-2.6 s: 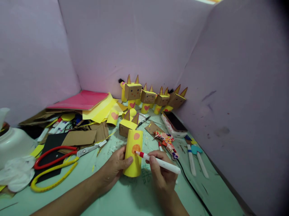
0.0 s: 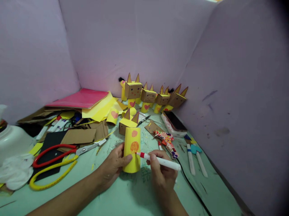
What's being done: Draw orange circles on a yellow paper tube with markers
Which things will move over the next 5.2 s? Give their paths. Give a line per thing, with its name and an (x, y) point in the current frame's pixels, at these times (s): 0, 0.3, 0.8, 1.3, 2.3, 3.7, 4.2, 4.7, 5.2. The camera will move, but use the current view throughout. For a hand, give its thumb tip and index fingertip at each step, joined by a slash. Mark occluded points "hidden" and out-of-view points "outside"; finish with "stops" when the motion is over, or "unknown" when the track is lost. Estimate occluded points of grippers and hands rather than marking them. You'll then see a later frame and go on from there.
yellow paper tube with orange circles: (132, 150) (132, 150) (132, 150) (133, 151) (133, 151) (134, 156) stops
white marker with red collar: (159, 161) (164, 160) (161, 160) (159, 161) (160, 160) (164, 169) (164, 169) (164, 170) (167, 170)
left hand: (136, 155)/(137, 144) (136, 155)/(137, 145) (137, 155)/(138, 146) (136, 156)/(137, 144) (136, 156)/(138, 147) (137, 164)/(140, 149) stops
right hand: (152, 154)/(148, 159) (157, 153)/(153, 157) (152, 154)/(148, 159) (152, 154)/(147, 160) (153, 154)/(148, 158) (159, 164)/(153, 163) (158, 163)/(153, 162) (158, 164)/(152, 163) (160, 165)/(154, 163)

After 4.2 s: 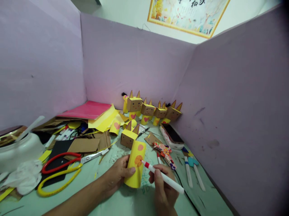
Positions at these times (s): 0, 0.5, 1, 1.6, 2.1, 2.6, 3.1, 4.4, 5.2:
left hand: (139, 170)/(142, 160) (138, 169)/(142, 159) (139, 170)/(142, 159) (140, 171)/(142, 159) (140, 171)/(142, 159) (140, 174)/(141, 160) (139, 172)/(140, 164) (143, 178)/(141, 166) (143, 179)/(141, 167)

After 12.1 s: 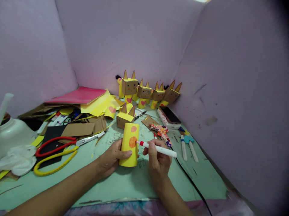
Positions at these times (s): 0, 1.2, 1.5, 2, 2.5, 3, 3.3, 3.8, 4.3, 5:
white marker with red collar: (157, 148) (155, 154) (156, 155) (153, 153) (161, 153) (159, 152) (155, 153) (153, 154) (156, 155) (155, 154)
right hand: (150, 143)/(147, 147) (147, 150)/(144, 151) (148, 151)/(145, 151) (146, 150)/(143, 151) (154, 147)/(150, 149) (151, 148)/(150, 147) (148, 149)/(146, 149) (146, 151)/(143, 150) (150, 150)/(145, 149) (149, 149)/(144, 149)

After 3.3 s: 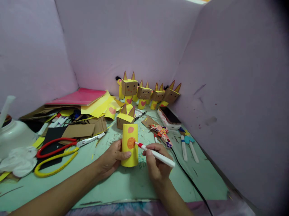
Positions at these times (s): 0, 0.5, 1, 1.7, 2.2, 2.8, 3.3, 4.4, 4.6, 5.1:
right hand: (148, 150)/(146, 149) (146, 151)/(143, 151) (150, 151)/(145, 149) (149, 150)/(144, 149) (153, 151)/(149, 149) (150, 151)/(146, 150) (145, 154)/(141, 152) (146, 153)/(141, 153) (149, 150)/(145, 151) (149, 150)/(144, 152)

